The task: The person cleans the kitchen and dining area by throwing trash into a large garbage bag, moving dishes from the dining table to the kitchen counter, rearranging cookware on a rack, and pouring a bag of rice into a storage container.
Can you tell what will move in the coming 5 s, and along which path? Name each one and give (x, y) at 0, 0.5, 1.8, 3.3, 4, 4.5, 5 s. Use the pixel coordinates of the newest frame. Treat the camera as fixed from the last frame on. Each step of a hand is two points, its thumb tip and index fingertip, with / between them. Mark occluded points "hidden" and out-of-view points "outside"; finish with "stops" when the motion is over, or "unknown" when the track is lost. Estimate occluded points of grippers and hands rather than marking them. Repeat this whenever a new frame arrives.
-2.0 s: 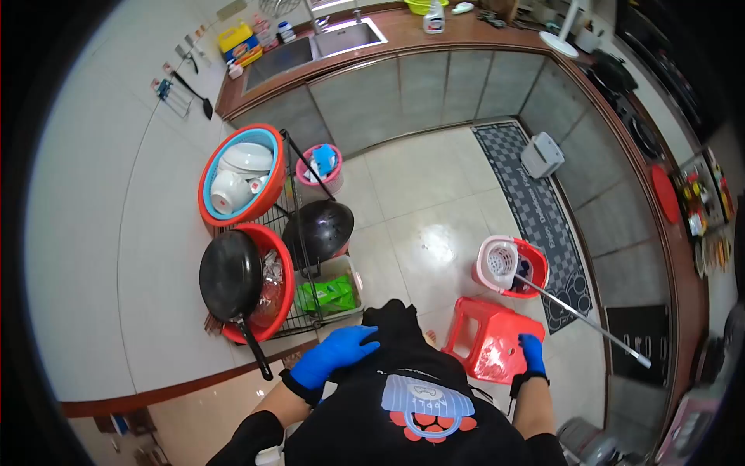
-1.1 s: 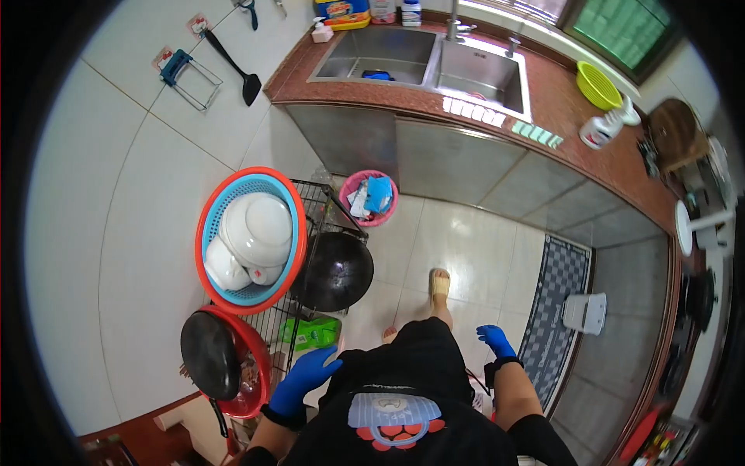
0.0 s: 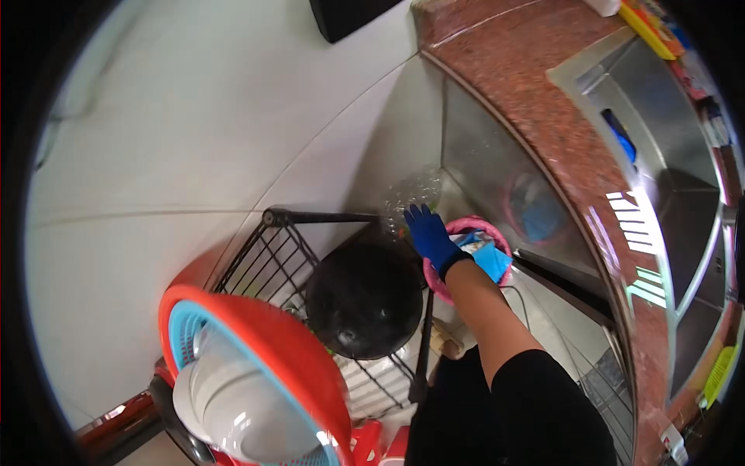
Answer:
clear plastic egg carton with green label: (412, 198) (438, 205) (459, 430) outside outside (186, 418) (140, 356)
pink trash bag with rubbish: (477, 256) (477, 256) (477, 256) outside (223, 438) (173, 362) (147, 306)
white plastic wastebasket: (471, 266) (471, 266) (471, 266) outside (242, 436) (188, 363) (155, 304)
left hand: (355, 449)/(361, 446) (367, 447)/(374, 446) outside/(419, 454) outside outside (180, 448)/(171, 447) (129, 372)/(129, 374)
right hand: (414, 235)/(406, 212) (399, 219)/(391, 208) (476, 456)/(461, 432) outside (226, 442)/(228, 436) (179, 376)/(179, 368) (148, 316)/(150, 309)

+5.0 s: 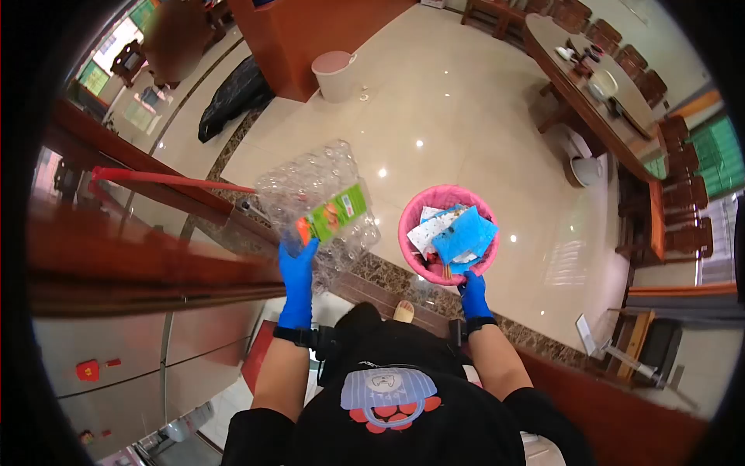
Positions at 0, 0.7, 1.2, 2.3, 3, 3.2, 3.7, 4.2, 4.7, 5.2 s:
clear plastic egg carton with green label: (318, 210) (263, 102) (208, 111) (224, 111) (247, 92) (250, 92) (237, 77) (210, 67) (221, 51) (219, 44)
pink trash bag with rubbish: (449, 233) (387, 95) (309, 77) (287, 102) stops
white plastic wastebasket: (449, 242) (393, 114) (322, 93) (301, 114) stops
large black garbage bag: (236, 96) (236, 96) (236, 96) (236, 96) (236, 96) (267, 88) (223, 50) (221, 38) (219, 45) (225, 42)
left hand: (315, 244)/(296, 231) (254, 114)/(259, 117) (209, 116)/(213, 118) (216, 111)/(219, 116) (222, 110)/(225, 115) (221, 137)/(218, 141) (194, 53)/(196, 52) (188, 50)/(191, 46) (183, 59)/(184, 59) (190, 37)/(195, 39)
right hand: (466, 272)/(470, 265) (408, 108)/(409, 109) (329, 65)/(331, 69) (294, 103)/(298, 103) (253, 79)/(262, 80) (253, 77)/(260, 84) (239, 66)/(247, 70) (222, 54)/(223, 58) (232, 37)/(233, 40) (224, 40)/(226, 42)

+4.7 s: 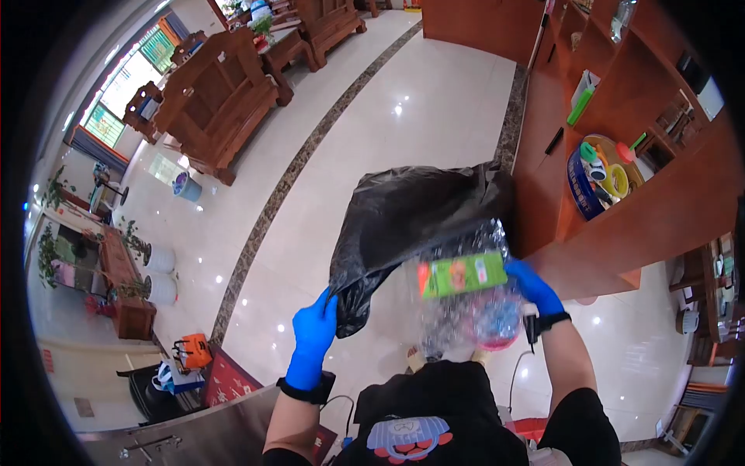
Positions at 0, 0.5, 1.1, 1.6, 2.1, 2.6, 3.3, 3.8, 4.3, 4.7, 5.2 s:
clear plastic egg carton with green label: (460, 285) (419, 229) hidden hidden hidden hidden hidden hidden hidden hidden hidden
large black garbage bag: (407, 221) (443, 224) (441, 237) (454, 254) (440, 248) stops
black smartphone: hidden hidden hidden hidden hidden (527, 372) (457, 355) (466, 357) (484, 369) hidden hidden
left hand: (333, 300)/(329, 289) (371, 242)/(382, 240) (339, 273)/(344, 271) (406, 304)/(406, 305) (404, 321)/(404, 318) (481, 357)/(519, 343) (417, 313)/(477, 309) (431, 312)/(487, 308) (457, 328)/(502, 330) (411, 336)/(424, 338) (421, 345)/(430, 343)
right hand: (504, 266)/(493, 260) (445, 228)/(437, 224) (501, 430)/(498, 430) (488, 444)/(484, 446) (507, 451)/(505, 450) (533, 406)/(532, 393) (493, 391)/(475, 385) (500, 395)/(481, 390) (492, 394)/(492, 371) (504, 459)/(506, 446) outside/(499, 464)

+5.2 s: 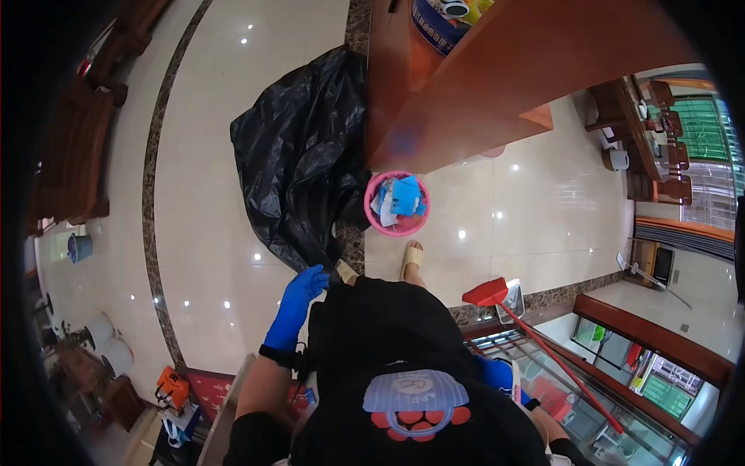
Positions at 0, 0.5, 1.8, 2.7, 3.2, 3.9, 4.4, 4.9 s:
pink trash bag with rubbish: (397, 203) (397, 203) (389, 206) (393, 215) (387, 216) (382, 225) (387, 222) (392, 219)
white plastic wastebasket: (397, 211) (397, 211) (397, 211) (387, 214) (391, 236) stops
left hand: (311, 275)/(321, 268) (358, 272)/(365, 266) (364, 210)/(365, 211) (372, 235)/(369, 238) (370, 234)/(369, 236) (382, 250)/(379, 252) (387, 250)/(384, 252) (389, 258)/(388, 257)
right hand: (467, 369)/(467, 357) (499, 328)/(496, 322) (434, 218)/(434, 219) (428, 225)/(434, 223) (382, 207)/(379, 202) (422, 215)/(421, 216) (425, 228)/(426, 230) (439, 221)/(438, 220)

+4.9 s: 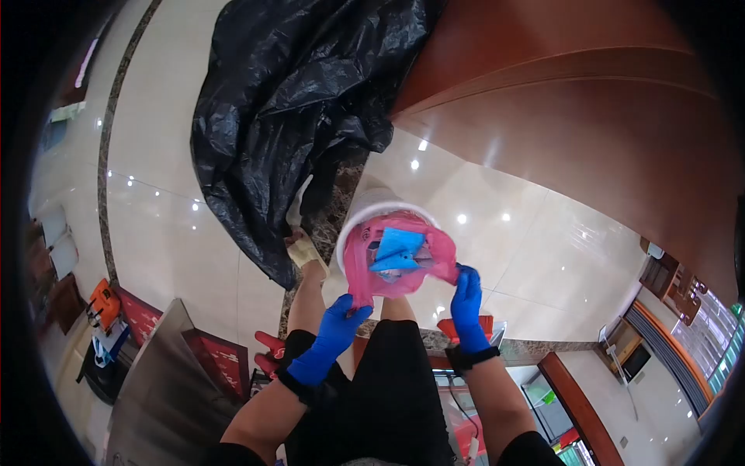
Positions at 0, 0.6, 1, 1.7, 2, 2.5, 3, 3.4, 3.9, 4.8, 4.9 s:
pink trash bag with rubbish: (398, 255) (410, 333) outside outside outside outside hidden outside (305, 388) (422, 319) (405, 331)
large black garbage bag: (297, 111) (297, 111) (297, 111) (297, 111) (297, 111) (297, 111) (297, 111) (297, 111) (297, 111) (247, 85) (187, 78)
left hand: (366, 311)/(364, 307) (390, 397)/(369, 389) outside unknown
right hand: (470, 272)/(469, 269) (505, 317)/(510, 303) unknown

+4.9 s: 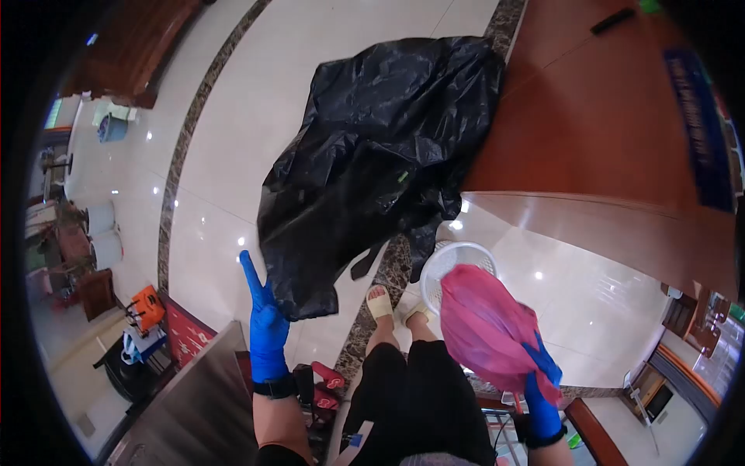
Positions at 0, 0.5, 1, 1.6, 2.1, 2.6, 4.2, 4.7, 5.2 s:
pink trash bag with rubbish: (491, 329) (419, 155) hidden hidden hidden hidden hidden hidden hidden
white plastic wastebasket: (454, 269) (454, 269) (454, 269) (454, 269) (454, 269) (454, 269) hidden (599, 165) (599, 165)
large black garbage bag: (378, 157) (369, 116) (388, 119) (419, 129) (428, 185) (428, 185) hidden hidden hidden
left hand: (271, 299)/(258, 254) (293, 307)/(299, 273) (260, 223)/(268, 221) (342, 167)/(351, 138) (522, 283)/(511, 256) (623, 343)/(615, 320) unknown
right hand: (534, 358)/(528, 346) (437, 140)/(439, 129) (381, 265)/(382, 255) (479, 415)/(473, 409) (505, 414)/(498, 411) (595, 368)/(589, 365) unknown

